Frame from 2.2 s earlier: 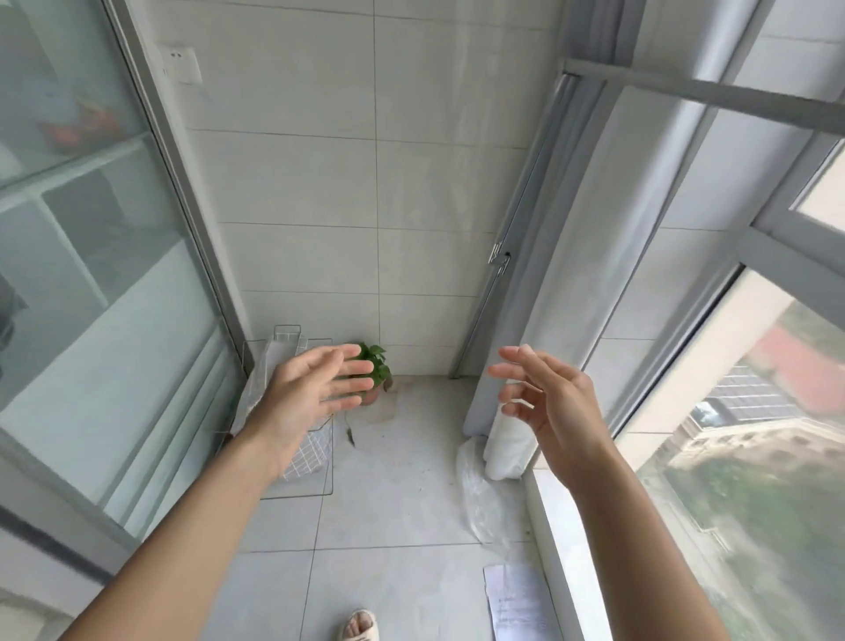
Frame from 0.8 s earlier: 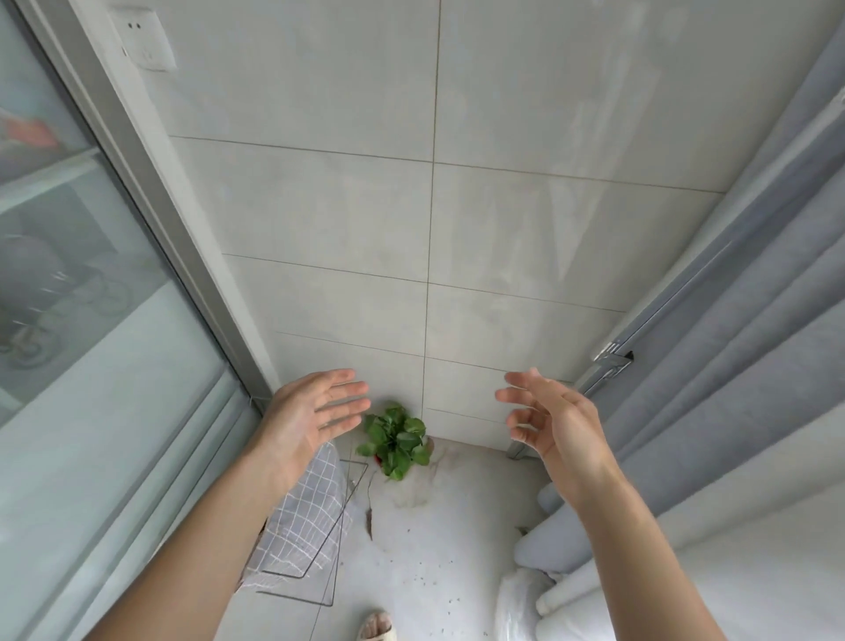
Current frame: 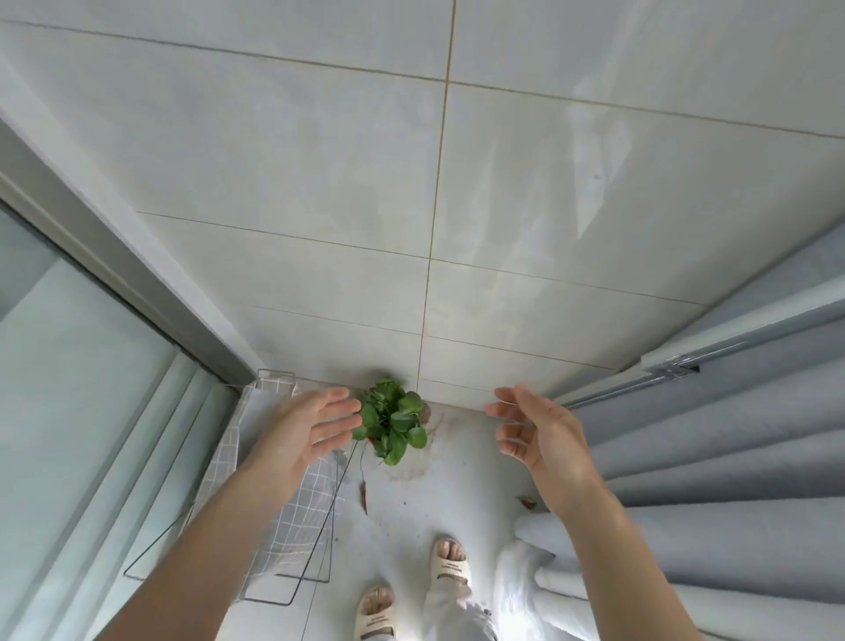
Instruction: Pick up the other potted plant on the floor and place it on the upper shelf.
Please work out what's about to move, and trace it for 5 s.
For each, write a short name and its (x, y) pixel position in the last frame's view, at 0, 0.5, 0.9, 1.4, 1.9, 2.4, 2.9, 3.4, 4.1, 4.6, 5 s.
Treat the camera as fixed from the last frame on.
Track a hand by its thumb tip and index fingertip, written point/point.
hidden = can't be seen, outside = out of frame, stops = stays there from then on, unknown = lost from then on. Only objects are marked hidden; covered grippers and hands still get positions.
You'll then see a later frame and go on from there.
left hand: (333, 390)/(348, 393) (366, 412)/(378, 415) (372, 447)/(380, 447) (378, 464)/(383, 464) (368, 457)/(370, 454) (364, 446)/(361, 442) (369, 440)/(375, 436) (369, 435)/(376, 429) (367, 447)/(372, 438) (379, 450)/(379, 441) (383, 459)/(374, 426)
right hand: (513, 389)/(493, 399) (478, 377)/(469, 389) (449, 413)/(444, 424) (430, 442)/(428, 444) (423, 451)/(419, 451) (420, 449)/(413, 449) (433, 426)/(415, 427) (429, 418)/(412, 421) (420, 428)/(411, 424) (443, 412)/(430, 401) (433, 425)/(424, 415)

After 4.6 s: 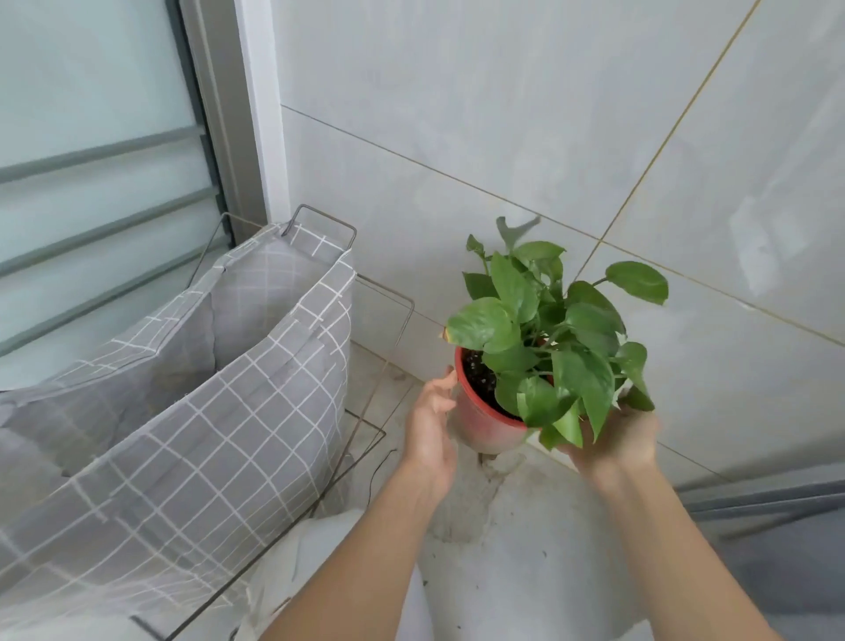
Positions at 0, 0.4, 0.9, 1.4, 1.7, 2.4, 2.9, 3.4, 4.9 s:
leafy green plant in red pot: (526, 363) (527, 349) (519, 349) (513, 347) (516, 345) (510, 340) (507, 330) (608, 189) hidden
left hand: (461, 414)/(470, 394) (469, 430)/(471, 358) (461, 411)/(456, 362) (463, 405)/(448, 361) (463, 396)/(454, 380) (437, 388)/(465, 384) (446, 400)/(474, 390) (544, 260)/(549, 267) unknown
right hand: (610, 391)/(577, 370) (587, 408)/(571, 380) (549, 399)/(555, 377) (559, 396)/(544, 375) (554, 378)/(546, 385) (558, 402)/(544, 384) (524, 401)/(505, 393) (632, 295)/(621, 256) unknown

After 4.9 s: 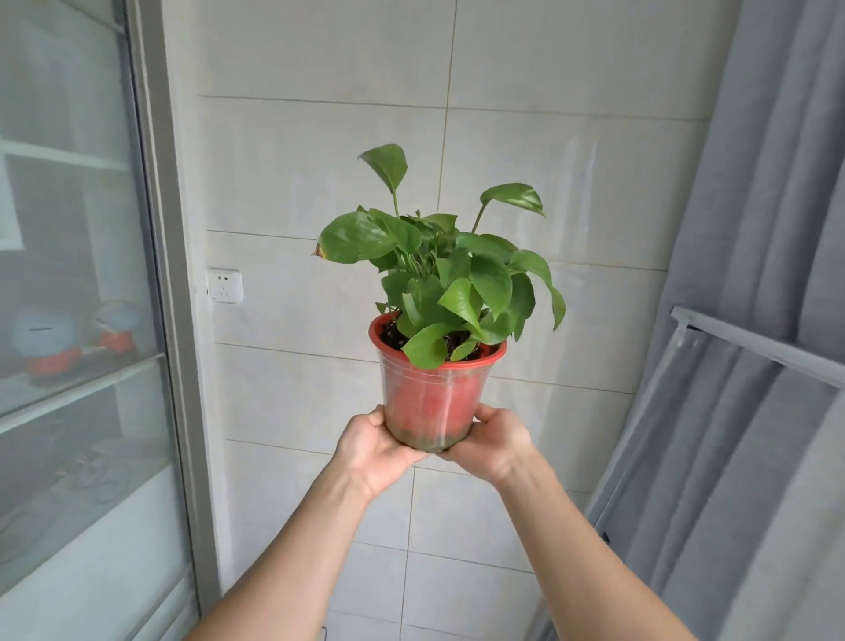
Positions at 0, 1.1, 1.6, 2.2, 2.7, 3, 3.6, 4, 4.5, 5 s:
leafy green plant in red pot: (437, 330) outside hidden hidden hidden hidden hidden hidden hidden hidden
left hand: (396, 412)/(426, 400) outside unknown
right hand: (466, 416)/(432, 412) outside unknown

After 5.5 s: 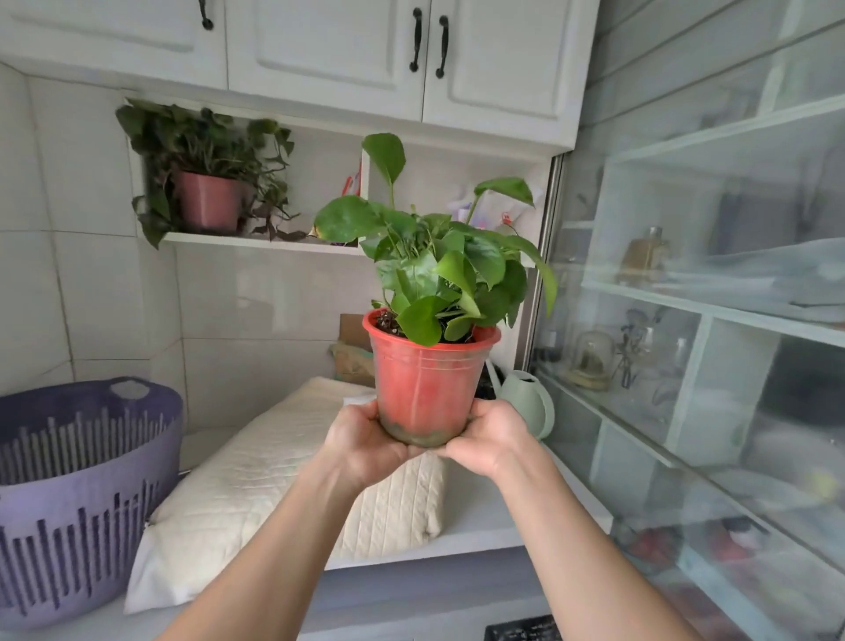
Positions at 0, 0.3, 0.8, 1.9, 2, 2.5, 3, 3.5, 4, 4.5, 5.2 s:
leafy green plant in red pot: (430, 317) (438, 294) (442, 285) (432, 223) (433, 217) (427, 194) (421, 193) (413, 195) (413, 194) (408, 196) (406, 198)
left hand: (384, 404)/(426, 405) (398, 367)/(434, 368) (406, 346)/(434, 343) (401, 256)/(420, 267) (401, 250)/(420, 259) (391, 221)/(405, 227) (407, 203)/(396, 203) (409, 214)/(393, 208) (405, 223)/(391, 206) (399, 223)/(382, 209) (398, 224)/(382, 215)
right hand: (454, 409)/(423, 401) (459, 370)/(433, 364) (460, 347)/(440, 342) (437, 250)/(434, 250) (428, 251)/(438, 244) (424, 226)/(432, 220) (415, 222)/(426, 214) (409, 221)/(422, 216) (410, 236)/(434, 218) (402, 238)/(419, 227) (399, 240)/(415, 234)

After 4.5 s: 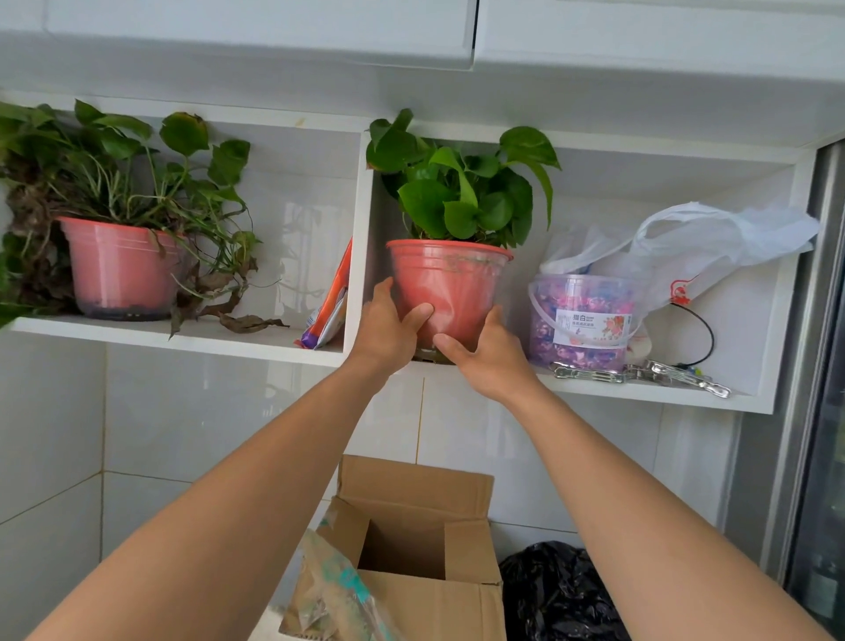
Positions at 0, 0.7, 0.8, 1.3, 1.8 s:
left hand: (429, 303)/(400, 275) (432, 303)/(407, 285) (432, 304)/(408, 285) (429, 315)/(407, 303) (422, 334)/(409, 316)
right hand: (436, 335)/(478, 310) (436, 335)/(472, 322) (438, 334)/(476, 321) (439, 333)/(484, 321) (463, 330)/(487, 311)

